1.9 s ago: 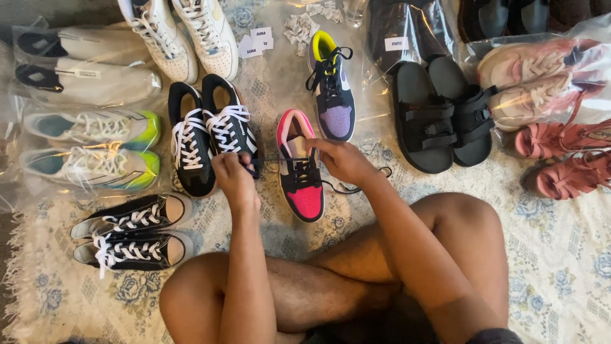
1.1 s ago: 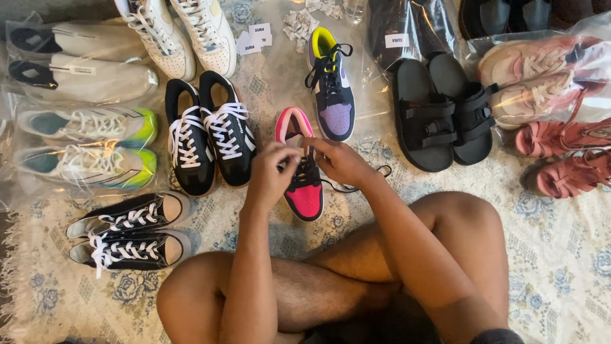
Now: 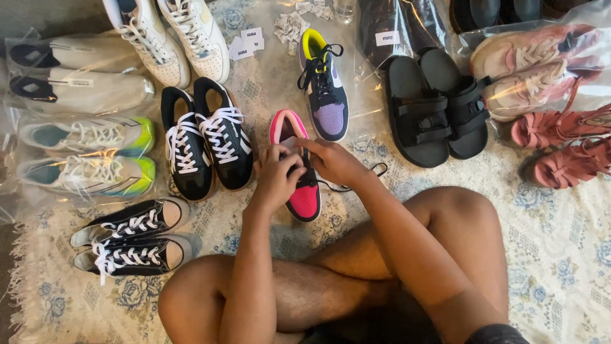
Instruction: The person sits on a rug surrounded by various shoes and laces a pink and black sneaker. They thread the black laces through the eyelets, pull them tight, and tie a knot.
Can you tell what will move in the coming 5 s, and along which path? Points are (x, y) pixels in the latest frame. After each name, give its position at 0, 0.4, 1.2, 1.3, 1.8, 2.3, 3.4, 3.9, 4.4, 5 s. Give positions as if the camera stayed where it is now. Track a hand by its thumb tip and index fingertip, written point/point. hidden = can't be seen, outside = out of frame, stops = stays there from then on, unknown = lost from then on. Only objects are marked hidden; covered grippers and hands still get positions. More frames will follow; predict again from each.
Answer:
left hand: (305, 171)/(298, 172) (306, 170)/(297, 169) (308, 165)/(298, 166) (306, 166)/(299, 166) (293, 198)/(287, 194) (309, 176)/(301, 182) (305, 208)/(304, 212) (308, 195)/(310, 203) (285, 170)/(284, 185) (274, 181)/(272, 191)
right hand: (316, 156)/(295, 140) (314, 156)/(293, 140) (317, 153)/(294, 138) (317, 152)/(294, 137) (316, 152)/(293, 138) (317, 153)/(293, 141) (318, 155)/(294, 142) (318, 158)/(295, 143) (310, 169)/(305, 169) (314, 165)/(307, 163)

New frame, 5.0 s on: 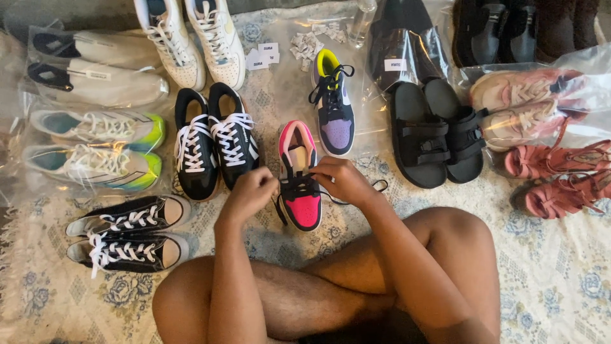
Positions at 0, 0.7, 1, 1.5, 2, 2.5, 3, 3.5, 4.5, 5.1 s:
pink and black sneaker: (300, 176) (298, 177) (296, 178) (292, 175) (289, 178) (283, 179) (287, 177) (291, 177) (290, 176) (294, 174)
black shoelace: (301, 183) (297, 180) (296, 185) (291, 188) (290, 187) (286, 188) (291, 186) (295, 185) (292, 187) (298, 185)
left hand: (276, 188)/(274, 198) (230, 192)/(226, 213) (282, 173)/(276, 161) (285, 186)/(286, 183) (279, 176)/(278, 174) (276, 174)/(274, 174) (282, 173)/(276, 178) (286, 173)/(280, 175) stops
right hand: (316, 175)/(310, 172) (326, 166)/(323, 167) (303, 180)/(302, 179) (291, 187)/(290, 180) (288, 157)/(285, 151) (282, 156)/(271, 143) (287, 152)/(282, 143) (289, 153)/(283, 145) (295, 173)/(291, 166) (300, 168)/(303, 158)

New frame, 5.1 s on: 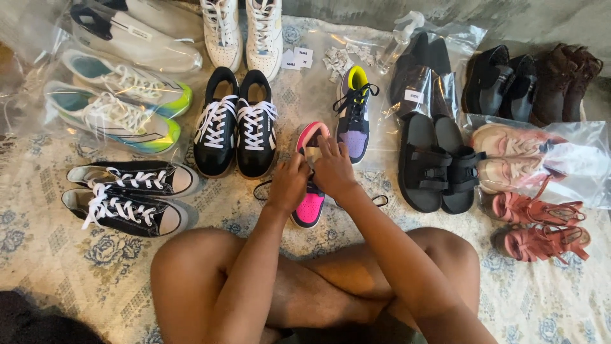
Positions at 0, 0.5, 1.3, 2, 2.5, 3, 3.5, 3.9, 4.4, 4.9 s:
pink and black sneaker: (310, 175) (309, 175) (311, 176) (313, 175) (320, 174) (327, 177) (322, 178) stops
black shoelace: (313, 185) (316, 190) (324, 188) (331, 196) (321, 185) (332, 183) (343, 182) (343, 180) (335, 184) (315, 190)
left hand: (309, 171)/(307, 172) (305, 172)/(304, 174) (318, 165)/(312, 170) (333, 161)/(330, 164) (326, 137)/(325, 135) (334, 168)/(349, 141) (325, 194)/(326, 151) (325, 190)/(325, 148) (312, 185)/(313, 176) (316, 180)/(313, 168)
right hand: (316, 171)/(320, 163) (311, 159)/(311, 143) (310, 153)/(314, 153) (308, 139)/(312, 154) (321, 168)/(322, 143) (374, 155)/(372, 163) (482, 139)/(473, 142) (515, 140)/(505, 140) (364, 171)/(360, 167) (322, 171)/(323, 167)

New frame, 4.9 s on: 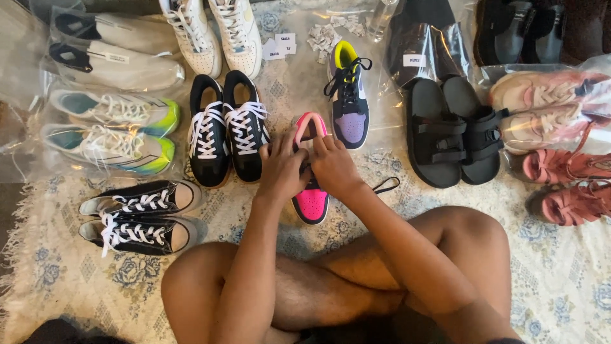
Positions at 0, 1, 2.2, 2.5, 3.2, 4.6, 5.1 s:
left hand: (309, 170)/(304, 158) (294, 174)/(295, 167) (300, 172)/(299, 163) (298, 171)/(297, 151) (303, 177)/(302, 165) (308, 166)/(304, 163) (300, 170)/(308, 164)
right hand: (314, 160)/(315, 155) (316, 169)/(318, 158) (323, 165)/(326, 174) (318, 162)/(318, 177) (324, 172)/(323, 169) (327, 171)/(325, 171) (316, 174)/(314, 166)

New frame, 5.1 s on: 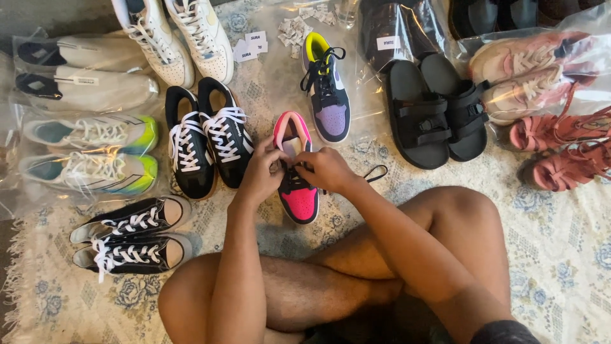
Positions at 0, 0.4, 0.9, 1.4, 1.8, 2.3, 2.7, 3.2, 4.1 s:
black shoelace: (298, 178) (299, 180) (302, 178) (302, 178) (304, 177) (307, 176) stops
right hand: (299, 171)/(298, 163) (300, 169)/(299, 169) (304, 172)/(301, 169) (310, 170)/(311, 166) (310, 168)/(313, 168) (315, 160)/(313, 165) (325, 156)/(324, 163) (331, 165)/(337, 167) (327, 169)/(334, 163)

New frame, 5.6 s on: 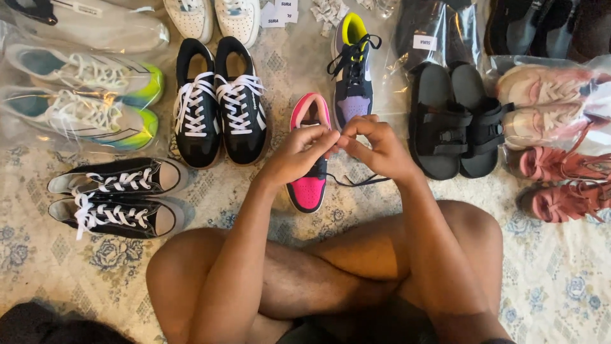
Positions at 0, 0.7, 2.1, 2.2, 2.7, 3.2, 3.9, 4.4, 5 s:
black shoelace: (323, 169) (328, 157) (374, 169) (373, 169) (366, 172) (334, 171) (335, 167) (326, 164) (335, 166)
left hand: (341, 134)/(337, 156) (310, 145)/(306, 159) (409, 202)/(410, 208) (412, 206)/(412, 213) (412, 215)/(410, 219) (316, 152)/(320, 150) (320, 152)/(325, 149) (308, 142)/(311, 140) (304, 144)/(307, 145)
right hand: (340, 144)/(342, 147) (362, 150)/(359, 149) (364, 129)/(372, 122) (361, 131)/(365, 124) (340, 154)/(340, 148) (335, 153)/(334, 147) (334, 153)/(332, 139) (329, 153)/(323, 138) (372, 199)/(389, 199)

